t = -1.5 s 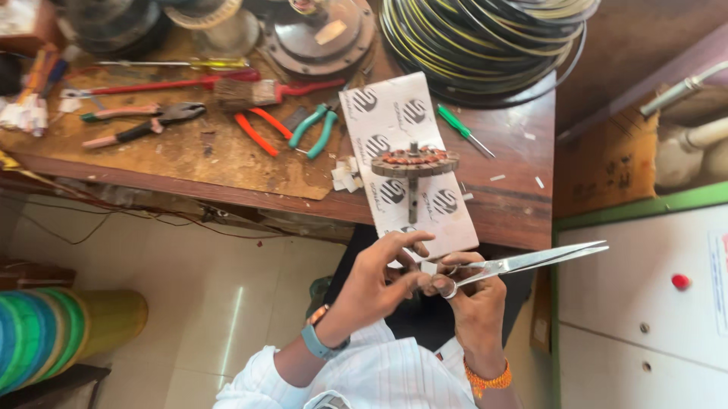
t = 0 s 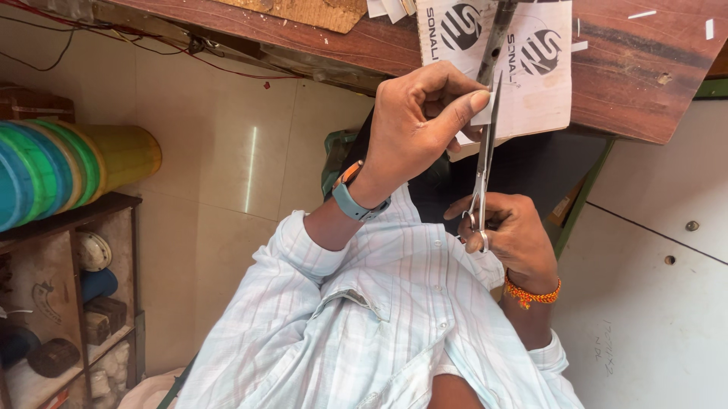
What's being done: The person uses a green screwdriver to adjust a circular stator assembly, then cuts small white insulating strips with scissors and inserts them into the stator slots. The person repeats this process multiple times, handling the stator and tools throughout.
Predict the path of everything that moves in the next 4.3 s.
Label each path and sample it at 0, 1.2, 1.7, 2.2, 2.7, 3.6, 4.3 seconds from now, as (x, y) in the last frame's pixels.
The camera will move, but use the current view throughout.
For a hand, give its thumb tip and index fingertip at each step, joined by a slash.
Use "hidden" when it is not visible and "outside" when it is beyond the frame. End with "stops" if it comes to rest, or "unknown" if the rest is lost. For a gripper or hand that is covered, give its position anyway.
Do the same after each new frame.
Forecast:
steel scissors: (487, 153) (670, 174) (486, 178) (481, 169) (602, 168) (667, 12) (667, 12)
small white insulating strip: (482, 111) (534, 169) (494, 124) (474, 118) (441, 92) (457, 134) (462, 133)
left hand: (478, 99)/(479, 99) (523, 176)/(535, 153) (481, 121)/(487, 116) (470, 115)/(474, 114) (428, 92)/(431, 89) (451, 135)/(445, 132) (450, 132)/(454, 131)
right hand: (460, 249)/(453, 216) (544, 165)/(565, 163) (457, 256)/(453, 208) (457, 249)/(457, 220) (549, 209)/(558, 177) (462, 140)/(467, 125) (468, 138)/(476, 123)

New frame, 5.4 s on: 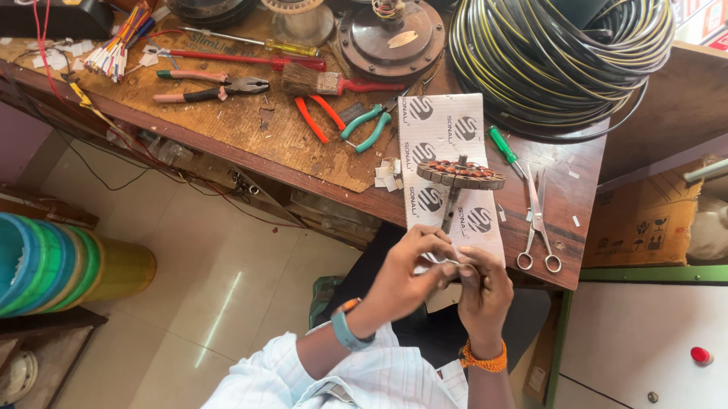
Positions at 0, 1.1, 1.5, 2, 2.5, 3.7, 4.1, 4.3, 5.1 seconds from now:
circular stator with copper coils and shaft: (460, 175) (460, 175) (460, 175) (460, 175) (460, 175) (460, 175) (476, 184) (479, 179) (474, 174)
small white insulating strip: (453, 261) (440, 284) (440, 279) (435, 268) (440, 274) (430, 284) (499, 288) (520, 287) (486, 185)
left hand: (450, 268)/(452, 254) (436, 285)/(435, 283) (437, 279)/(434, 280) (428, 272)/(421, 268) (426, 277)/(424, 268) (430, 285)/(430, 276) (459, 212)/(479, 185) (468, 185)/(488, 160) (470, 185)/(471, 146)
right hand: (460, 261)/(462, 249) (437, 288)/(448, 282) (437, 285)/(451, 278) (439, 268)/(435, 262) (435, 273)/(437, 265) (441, 279)/(433, 282) (508, 291)/(504, 286) (524, 284)/(527, 282) (491, 184)/(494, 182)

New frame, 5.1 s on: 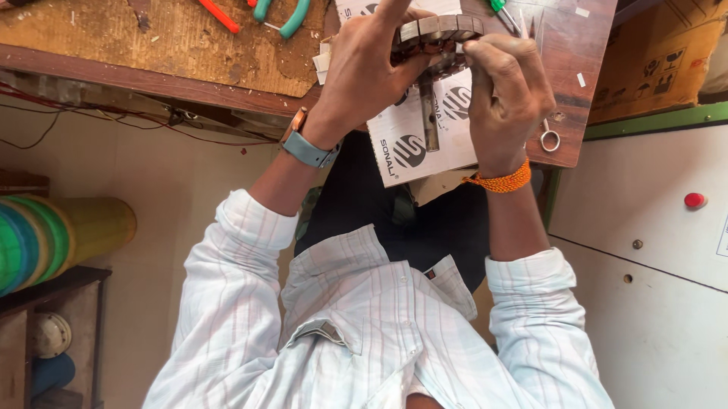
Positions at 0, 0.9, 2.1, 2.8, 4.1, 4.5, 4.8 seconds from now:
circular stator with copper coils and shaft: (438, 34) (426, 38) (436, 46) (430, 42) (410, 86) (416, 87) (416, 89)
small white insulating strip: (460, 48) (434, 45) (444, 59) hidden (424, 102) (420, 105) (420, 108)
left hand: (437, 52)/outside (434, 51)/(434, 13) (434, 72)/(427, 56) (427, 61)/(416, 62) (421, 101)/(403, 69) (429, 116)/(410, 68) (431, 116)/(409, 75)
right hand: (467, 46)/(471, 41) (455, 44)/(447, 43) (458, 68)/(454, 60) (451, 53)/(439, 49) (414, 108)/(443, 52) (424, 106)/(445, 61) (421, 105)/(442, 62)

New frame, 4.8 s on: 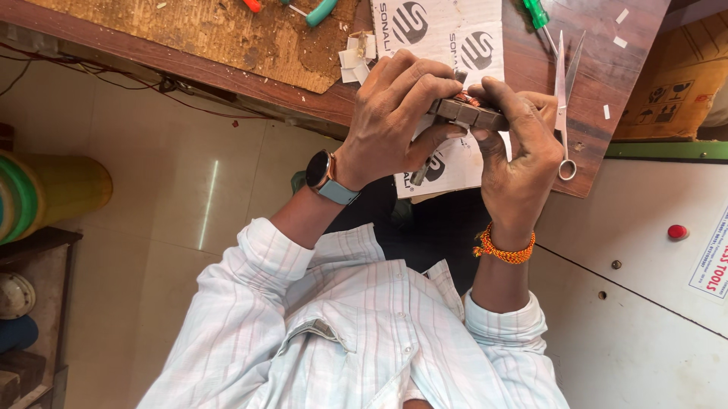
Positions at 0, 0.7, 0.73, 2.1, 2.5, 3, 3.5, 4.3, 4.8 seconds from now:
circular stator with copper coils and shaft: (466, 111) (466, 108) (465, 108) (482, 125) (486, 119) (475, 52) (468, 65) (476, 80) (475, 86)
left hand: (469, 134)/(456, 91) (464, 139)/(462, 88) (466, 140)/(464, 88) (464, 145)/(479, 107) (457, 127)/(488, 90) (466, 71)/(485, 23) (468, 85)/(464, 19) (472, 100)/(460, 57) (464, 109)/(463, 67)
right hand: (464, 125)/(491, 80) (461, 130)/(485, 90) (460, 130)/(484, 93) (488, 139)/(511, 96) (484, 128)/(501, 84) (490, 72)/(504, 24) (467, 92)/(492, 39) (476, 96)/(498, 57) (475, 101)/(501, 62)

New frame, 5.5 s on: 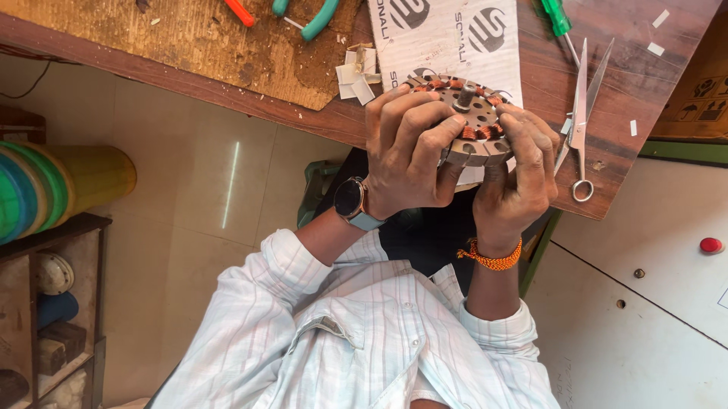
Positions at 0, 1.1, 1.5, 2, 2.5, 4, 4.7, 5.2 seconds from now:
circular stator with copper coils and shaft: (464, 117) (484, 99) (480, 101) (476, 102) (465, 108) (466, 98) (454, 101) (448, 99)
green-handled screwdriver: (561, 25) (553, 136) (550, 175) (536, 168) (509, 183) (548, 162) (535, 146) (551, 134)
left hand: (468, 147)/(457, 121) (461, 130)/(497, 95) (467, 119)/(489, 87) (471, 125)/(486, 90) (458, 127)/(477, 100) (463, 132)/(488, 97) (454, 133)/(484, 100) (448, 130)/(473, 95)
right hand: (490, 137)/(506, 115) (607, 29)/(626, 25) (540, 182)/(575, 169) (510, 169)/(541, 151) (493, 176)/(522, 174) (541, 161)/(574, 150) (522, 142)/(564, 117) (535, 141)/(575, 112)

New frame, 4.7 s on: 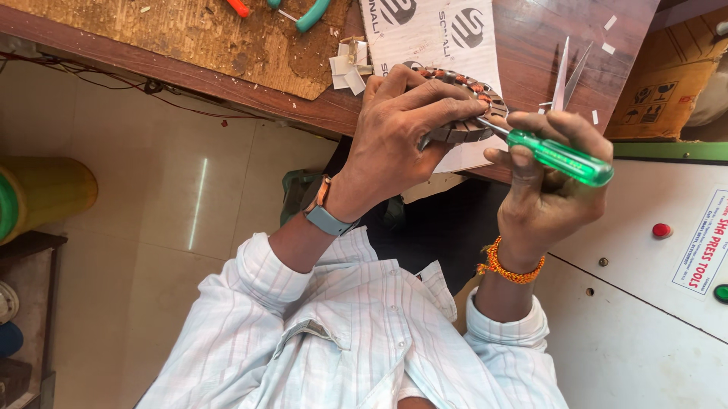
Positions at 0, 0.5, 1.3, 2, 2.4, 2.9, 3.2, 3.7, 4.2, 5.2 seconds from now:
circular stator with copper coils and shaft: (455, 105) (450, 103) (474, 89) (477, 94) (487, 91) (485, 93) (491, 91) (483, 90) (479, 93) (468, 94)
green-handled screwdriver: (535, 145) (549, 134) (588, 170) (546, 153) (518, 169) (542, 156) (533, 160) (528, 158) (534, 169) (644, 136)
left hand: (454, 135)/(484, 104) (447, 132)/(474, 99) (454, 86)/(475, 63) (458, 95)/(502, 68) (467, 94)/(503, 74) (465, 93)/(500, 75) (462, 91)/(502, 74) (453, 94)/(496, 75) (460, 89)/(489, 72) (462, 121)/(492, 69)
right hand: (522, 142)/(558, 120) (536, 140)/(567, 115) (596, 180)/(626, 151) (536, 154)/(560, 138) (510, 166)/(522, 148) (532, 152)/(544, 137) (523, 156)/(536, 141) (508, 163)/(530, 140) (524, 172)/(545, 150) (640, 131)/(632, 114)

